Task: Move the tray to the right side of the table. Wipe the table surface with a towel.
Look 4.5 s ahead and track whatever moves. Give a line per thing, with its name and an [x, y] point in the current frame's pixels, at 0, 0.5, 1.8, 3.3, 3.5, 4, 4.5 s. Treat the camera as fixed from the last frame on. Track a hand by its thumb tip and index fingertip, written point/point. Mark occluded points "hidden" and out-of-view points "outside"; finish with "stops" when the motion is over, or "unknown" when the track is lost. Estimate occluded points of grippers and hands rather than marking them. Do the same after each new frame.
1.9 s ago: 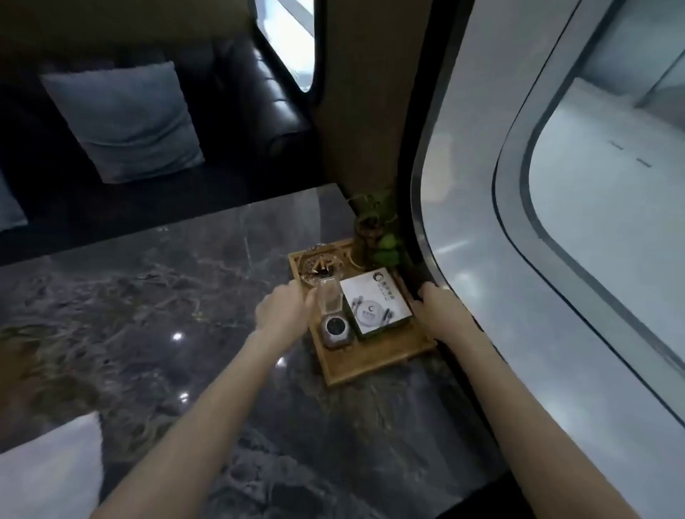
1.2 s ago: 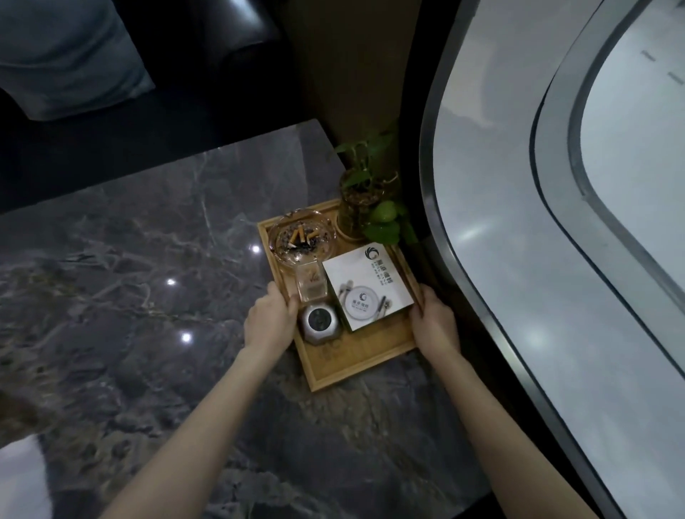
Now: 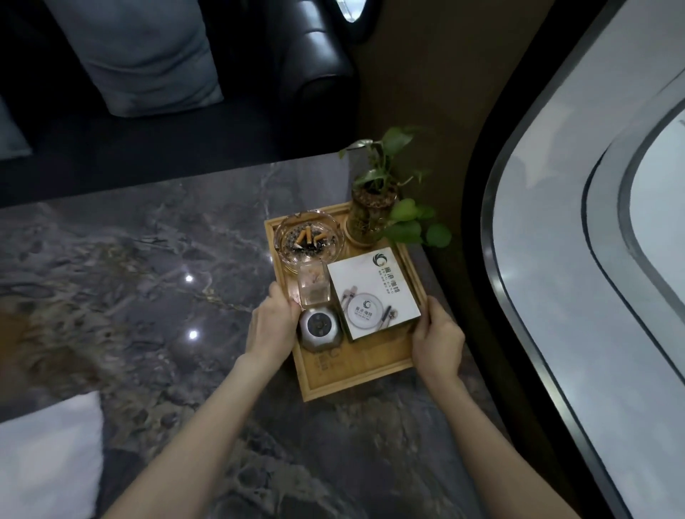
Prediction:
bamboo tray with plant and table items: [345, 300] [240, 337] [204, 366] stops
white folded towel: [43, 465] [43, 465] [43, 465] [43, 465] [63, 463] [44, 464] [160, 405]
left hand: [291, 292]/[287, 296] [171, 340]/[168, 346] [133, 365]/[133, 381] outside outside outside [76, 442]/[66, 397]
right hand: [423, 309]/[423, 299] [327, 335]/[323, 328] [281, 372]/[293, 356] [69, 439]/[63, 390] [75, 441]/[74, 398] [26, 452]/[36, 440] [182, 390]/[178, 379]

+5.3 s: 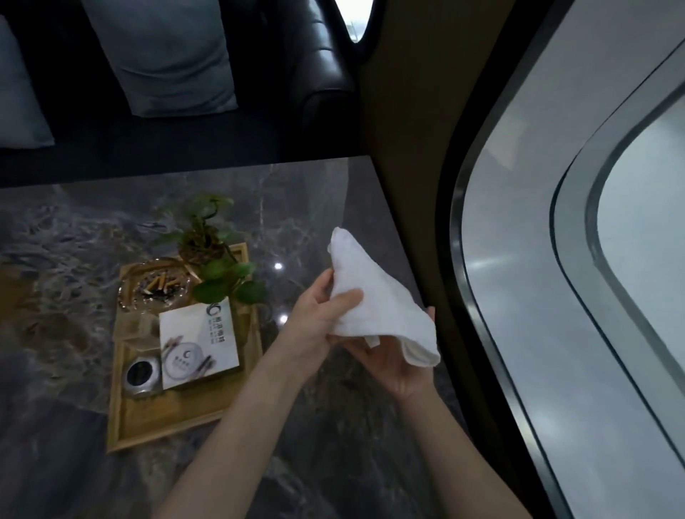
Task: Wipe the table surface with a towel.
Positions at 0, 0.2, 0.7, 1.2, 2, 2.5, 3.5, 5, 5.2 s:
white folded towel: [377, 300] [379, 305] [408, 236] [360, 272] [351, 243] [335, 264] [326, 292] [27, 441] outside
left hand: [363, 293]/[360, 267] [350, 298]/[347, 281] [317, 309]/[301, 280] [315, 311]/[300, 284] [313, 313]/[298, 287] [313, 312]/[289, 285] [312, 312]/[294, 289] outside outside
right hand: [419, 300]/[364, 300] [407, 287]/[381, 292] [391, 233]/[388, 237] [322, 276]/[342, 248] [314, 260]/[335, 226] [305, 282]/[315, 250] [306, 309]/[294, 292] [121, 377]/[113, 377] [57, 383]/[56, 399]

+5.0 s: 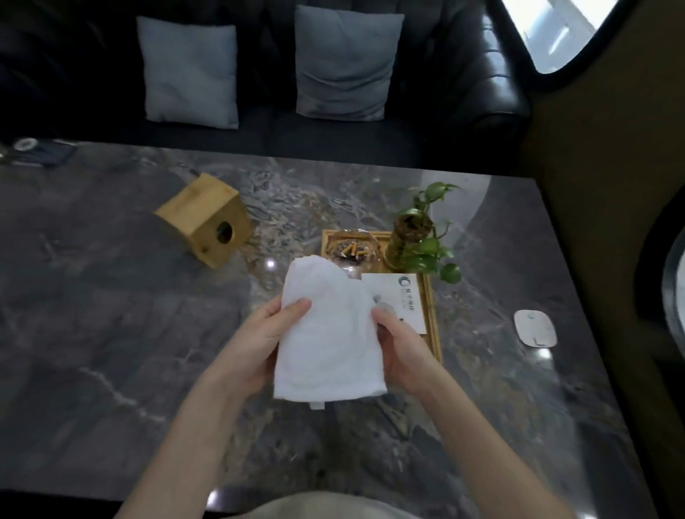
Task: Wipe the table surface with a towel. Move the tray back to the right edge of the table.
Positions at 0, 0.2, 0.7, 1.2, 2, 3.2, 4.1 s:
bamboo tray with plant and table items: [381, 297] [381, 297] [381, 297] [381, 297] [381, 297] [376, 305] [446, 306]
white folded towel: [329, 333] [272, 331] [242, 332] [251, 335] [237, 333] stops
left hand: [311, 298]/[328, 296] [229, 304]/[245, 296] [203, 316]/[211, 305] [206, 328]/[200, 303] [314, 284]/[316, 280] [325, 291]/[324, 299] [397, 289]/[397, 286]
right hand: [368, 310]/[355, 309] [320, 301]/[310, 314] [275, 305]/[269, 321] [286, 337]/[285, 312] [436, 304]/[434, 299] [425, 312]/[426, 313] [507, 314]/[500, 330]

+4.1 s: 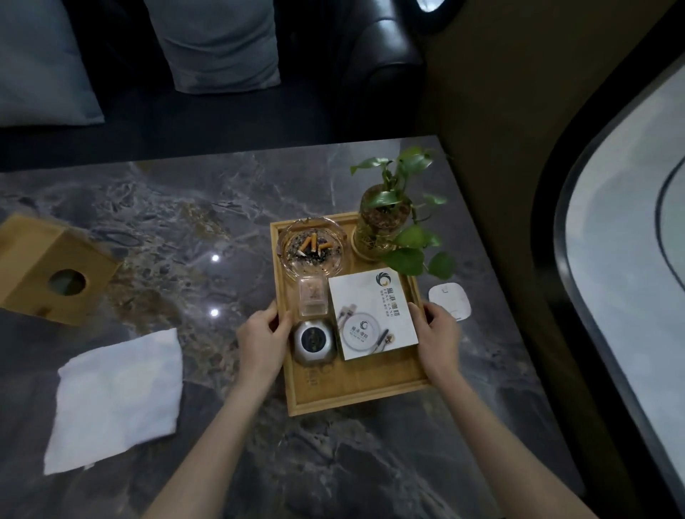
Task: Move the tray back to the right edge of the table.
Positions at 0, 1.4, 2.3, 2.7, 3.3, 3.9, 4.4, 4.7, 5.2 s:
bamboo tray with plant and table items: [349, 311] [429, 294] [422, 291] [430, 289] [434, 290] [439, 271] [439, 262] [437, 260] [443, 264]
left hand: [290, 306]/[294, 300] [388, 286]/[388, 299] [383, 289]/[379, 296] [411, 336]/[399, 318] [450, 406]/[405, 358] [465, 385]/[419, 335] [471, 371]/[425, 325] [458, 363]/[422, 320] [462, 373]/[431, 328]
right hand: [413, 304]/[409, 322] [498, 284]/[490, 283] [493, 291]/[487, 283] [500, 335]/[493, 317] [481, 395]/[487, 351] [487, 360]/[492, 322] [486, 346]/[494, 311] [486, 344]/[493, 309] [495, 357]/[499, 319]

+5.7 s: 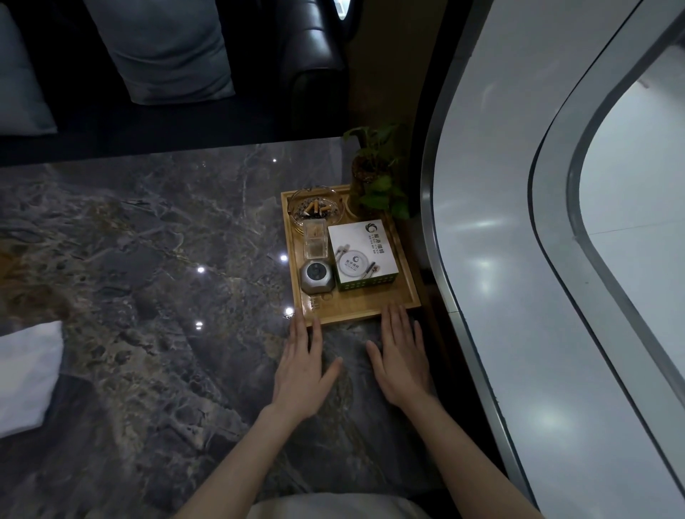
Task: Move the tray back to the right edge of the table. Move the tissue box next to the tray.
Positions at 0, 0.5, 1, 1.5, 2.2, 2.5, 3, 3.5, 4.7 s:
wooden tissue box: [7, 265] [7, 265] [7, 265] [7, 265] [42, 266] [52, 266] [64, 269] [147, 285] [380, 334]
left hand: [342, 355]/[311, 312] [339, 353]/[314, 311] [267, 327]/[276, 333] outside/[22, 316] outside outside outside outside [374, 415]/[326, 339]
right hand: [372, 339]/[391, 302] [370, 336]/[386, 302] [318, 323]/[332, 328] [83, 303]/[101, 284] outside outside outside [8, 278]/[39, 235] [398, 380]/[428, 343]

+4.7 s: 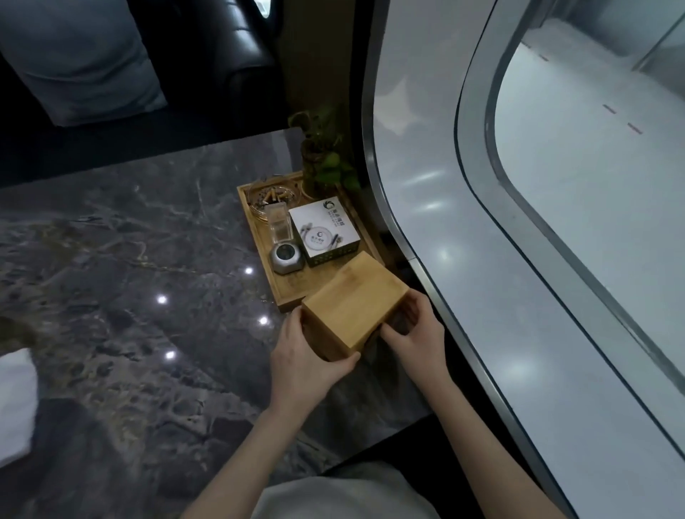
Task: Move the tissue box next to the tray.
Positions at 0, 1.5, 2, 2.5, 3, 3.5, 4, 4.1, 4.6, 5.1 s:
wooden tissue box: [355, 304] [343, 315] [347, 333] [343, 334] [341, 332] [344, 329] [343, 328] [343, 327] [359, 314] [370, 305]
left hand: [360, 355]/[306, 303] [348, 353]/[294, 300] [324, 333]/[322, 326] [315, 334]/[320, 335] [312, 332]/[320, 340] [333, 359]/[294, 308] [344, 363]/[299, 316] [345, 362]/[300, 315] [357, 341]/[323, 292] [362, 324]/[337, 275]
right hand: [376, 325]/[395, 288] [389, 281]/[370, 291] [363, 270]/[355, 294] [350, 272]/[346, 290] [348, 276]/[343, 296] [344, 351]/[355, 308] [348, 353]/[364, 313] [349, 351]/[366, 314] [365, 338]/[385, 305] [371, 324]/[389, 296]

